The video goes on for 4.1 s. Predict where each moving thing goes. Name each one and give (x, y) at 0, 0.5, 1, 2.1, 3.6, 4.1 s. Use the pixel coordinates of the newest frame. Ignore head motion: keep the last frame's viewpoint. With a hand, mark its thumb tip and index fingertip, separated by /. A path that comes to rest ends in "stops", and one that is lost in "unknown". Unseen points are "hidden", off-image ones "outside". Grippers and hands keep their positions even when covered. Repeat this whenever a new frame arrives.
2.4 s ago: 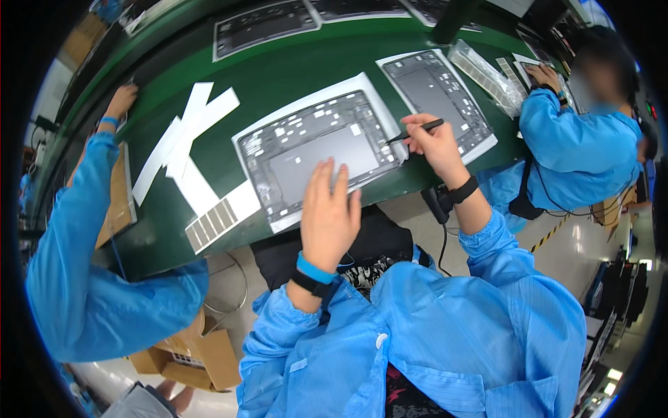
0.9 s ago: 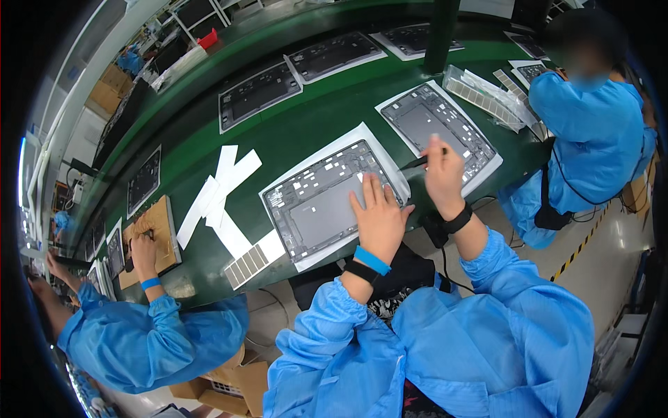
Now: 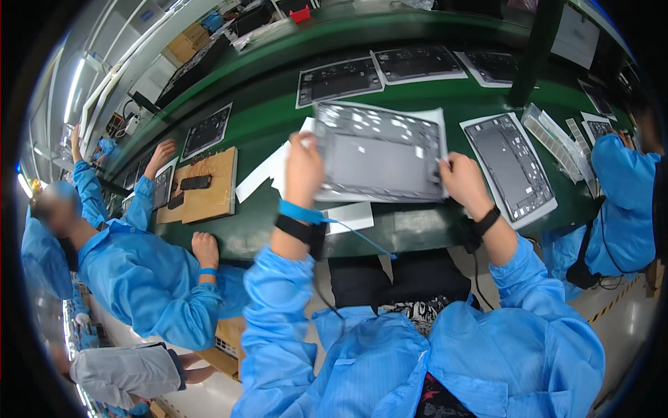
black tweezers: (445, 160) (405, 169) (437, 193) (430, 189) (469, 184) (407, 210)
dark tablet housing on white sheet: (378, 154) (247, 104) (258, 114) (225, 122) stops
dark tablet housing on white sheet: (417, 64) (417, 64) (417, 64) (410, 60) (402, 194) (398, 195)
left hand: (310, 137)/(306, 134) (206, 104)/(205, 102) (228, 119)/(224, 122) (357, 83)/(349, 86) (359, 229)/(356, 231) (357, 244)/(345, 222)
right hand: (441, 162)/(447, 168) (407, 164)/(404, 172) (434, 198)/(442, 191) (426, 192)/(435, 187) (461, 182)/(472, 188) (424, 178)/(409, 200)

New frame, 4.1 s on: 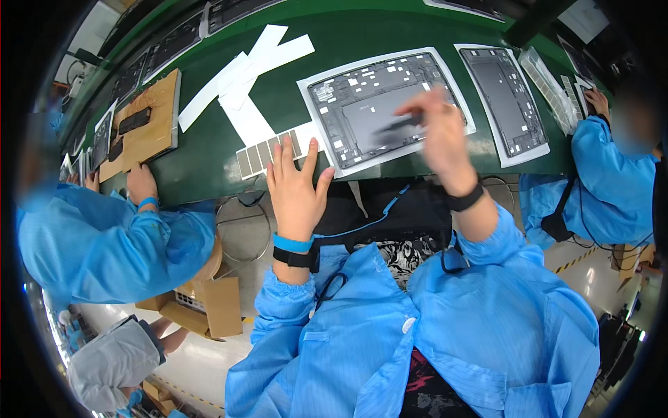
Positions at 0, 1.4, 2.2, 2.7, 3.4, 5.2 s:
black tweezers: (402, 124) (354, 92) (352, 88) (363, 92) (363, 109) (369, 133)
left hand: (330, 169)/(314, 142) (333, 141)/(316, 122) (337, 134)/(320, 113) (326, 155)/(304, 127) (329, 171)/(310, 146) unknown
right hand: (430, 87)/(403, 114) (346, 89)/(347, 91) (344, 84)/(345, 86) (353, 85)/(355, 92) (349, 102)/(345, 101) (360, 128)/(360, 131)

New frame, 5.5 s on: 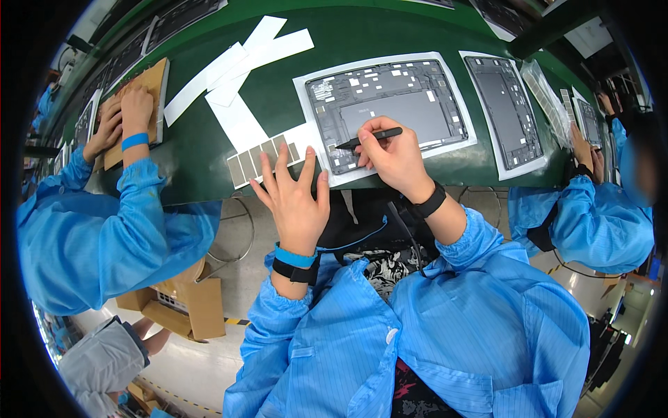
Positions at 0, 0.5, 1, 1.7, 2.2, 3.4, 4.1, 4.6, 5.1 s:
black tweezers: (368, 139) (367, 139) (322, 128) (482, 102) (479, 111) (495, 121) (478, 110) (478, 108) (480, 98)
left hand: (320, 175)/(312, 152) (349, 170)/(331, 148) (323, 181)/(304, 155) (370, 162)/(359, 136) (445, 151)/(441, 118) (447, 134)/(445, 115) (445, 139)/(440, 114) (452, 147)/(445, 116) (317, 138)/(299, 144)
right hand: (360, 133)/(359, 135) (360, 135)/(359, 139) (314, 127)/(320, 129) (481, 93)/(473, 88) (474, 107)/(470, 107) (496, 114)/(490, 109) (472, 107)/(472, 105) (474, 101)/(473, 100) (460, 123)/(467, 116)

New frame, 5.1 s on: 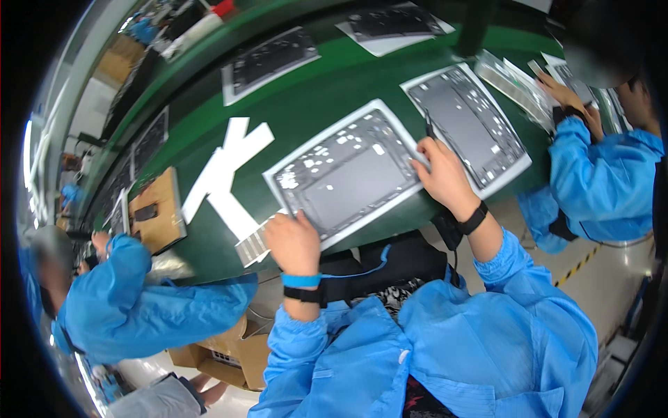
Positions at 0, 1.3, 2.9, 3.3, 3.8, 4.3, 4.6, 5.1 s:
black tweezers: (430, 127) (390, 149) (324, 46) (434, 136) (446, 150) (302, 204) (299, 210) (326, 163)
dark tablet housing on white sheet: (347, 172) (194, 117) (166, 136) stops
dark tablet housing on white sheet: (270, 61) (270, 61) (275, 70) (340, 147) (355, 173) stops
left hand: (297, 215)/(285, 222) (173, 119)/(167, 118) (247, 106)/(247, 111) (283, 204)/(285, 201) (303, 237)/(284, 226) (321, 246)/(294, 225) (325, 248)/(294, 225) (311, 223)/(291, 212)
right hand: (418, 161)/(422, 151) (382, 162)/(378, 158) (322, 49)/(318, 44) (423, 149)/(421, 138) (425, 162)/(427, 149) (291, 207)/(297, 206) (291, 213)/(295, 210) (317, 160)/(315, 158)

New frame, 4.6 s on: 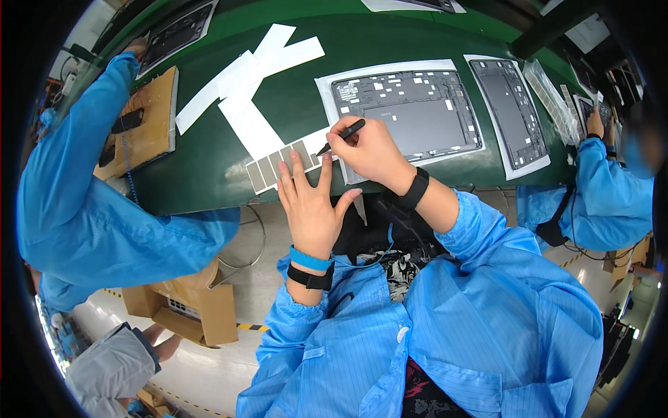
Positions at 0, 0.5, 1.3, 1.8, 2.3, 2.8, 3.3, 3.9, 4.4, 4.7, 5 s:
black tweezers: (340, 137) (383, 96) (376, 97) (345, 143) (395, 134) (386, 142) (385, 143) (386, 140) (327, 121) (330, 123) (425, 86)
left hand: (354, 189)/(325, 155) (349, 155)/(328, 138) (360, 135)/(342, 109) (356, 197)/(329, 164) (353, 189)/(326, 161) (358, 179)/(342, 153) (360, 177)/(347, 151) (374, 174)/(352, 146) (332, 184)/(309, 157) stops
right hand: (330, 138)/(332, 137) (375, 89)/(369, 88) (367, 90)/(367, 95) (336, 144)/(339, 147) (384, 127)/(376, 123) (377, 138)/(374, 138) (376, 140)/(373, 140) (376, 137)/(374, 141) (316, 121)/(320, 124) (317, 121)/(315, 121) (417, 80)/(409, 79)

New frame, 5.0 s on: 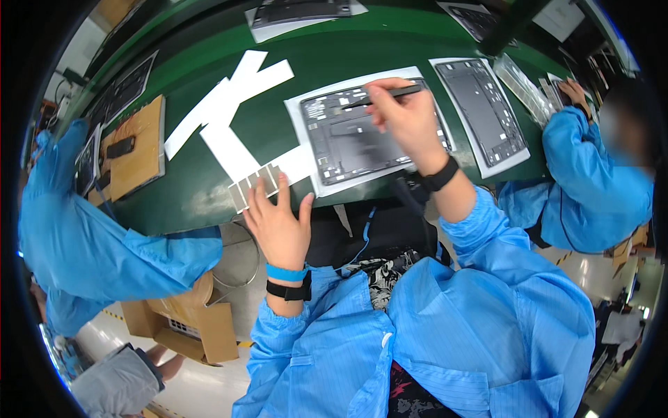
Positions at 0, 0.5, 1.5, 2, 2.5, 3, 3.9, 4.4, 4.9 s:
black tweezers: (384, 96) (463, 123) (483, 114) (431, 109) (406, 16) hidden hidden (458, 102) (449, 113)
dark tablet housing on white sheet: (367, 131) (367, 131) (367, 131) (368, 125) (347, 12) (383, 21) (360, 11) stops
dark tablet housing on white sheet: (303, 10) (303, 10) (303, 10) (303, 10) (303, 10) (303, 10) (238, 6) (352, 108) (367, 123)
left hand: (307, 196)/(284, 173) (436, 161)/(432, 135) (448, 156)/(434, 135) (306, 138)/(289, 145) (295, 1)/(285, 13) (281, 7)/(270, 12) (179, 34)/(180, 28) (248, 135)/(239, 111) (336, 180)/(311, 148)
right hand: (375, 92)/(369, 91) (458, 118)/(453, 116) (472, 100)/(471, 111) (436, 120)/(439, 119) (414, 28)/(415, 29) (431, 18)/(432, 19) (345, 22)/(332, 47) (430, 95)/(425, 101) (435, 113)/(445, 114)

